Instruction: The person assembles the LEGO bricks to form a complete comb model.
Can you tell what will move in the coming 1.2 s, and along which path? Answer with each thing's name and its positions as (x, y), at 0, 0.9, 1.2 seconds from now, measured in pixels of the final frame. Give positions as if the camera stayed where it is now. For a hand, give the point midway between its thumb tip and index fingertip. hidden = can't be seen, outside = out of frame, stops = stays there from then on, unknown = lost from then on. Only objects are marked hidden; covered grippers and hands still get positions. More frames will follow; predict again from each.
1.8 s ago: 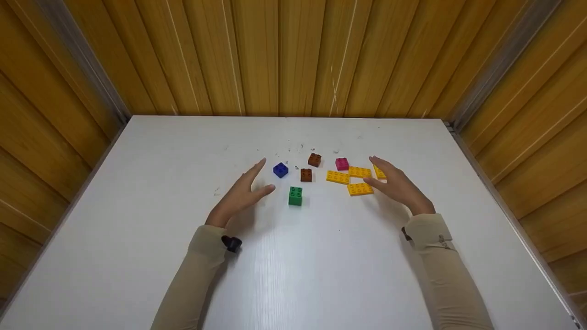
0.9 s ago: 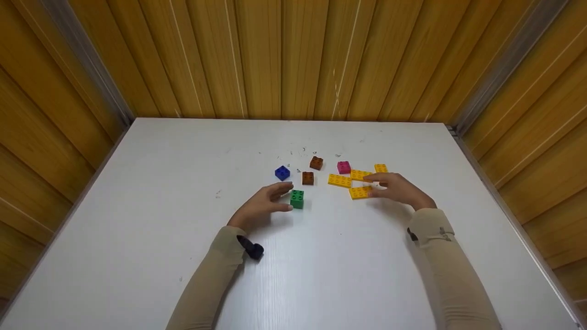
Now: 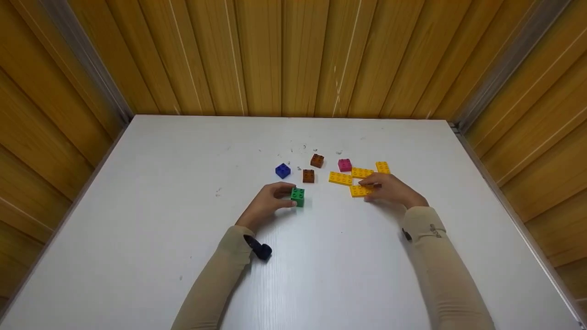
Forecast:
right hand: (367, 194) (363, 182) (357, 173)

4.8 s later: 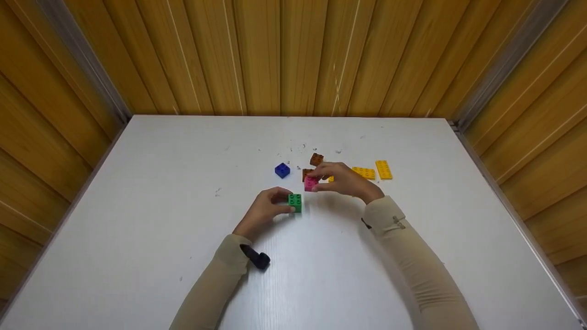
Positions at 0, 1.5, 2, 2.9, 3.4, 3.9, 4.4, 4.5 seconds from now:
pink square brick: (311, 183) (294, 199) stops
right hand: (314, 187) (298, 203) (298, 203) (298, 203) (297, 204) (309, 193) (327, 183) (329, 182)

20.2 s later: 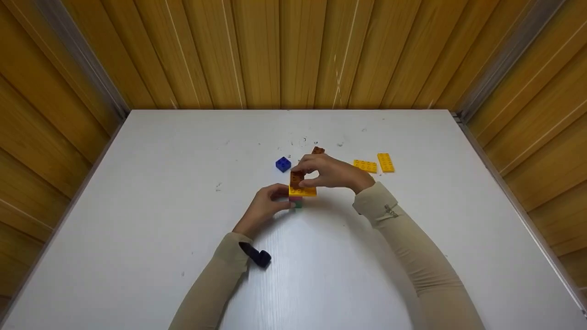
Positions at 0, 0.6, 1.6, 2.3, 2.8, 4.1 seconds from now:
right hand: (301, 183) (301, 188) (300, 190) (300, 190) (300, 189) (313, 175)

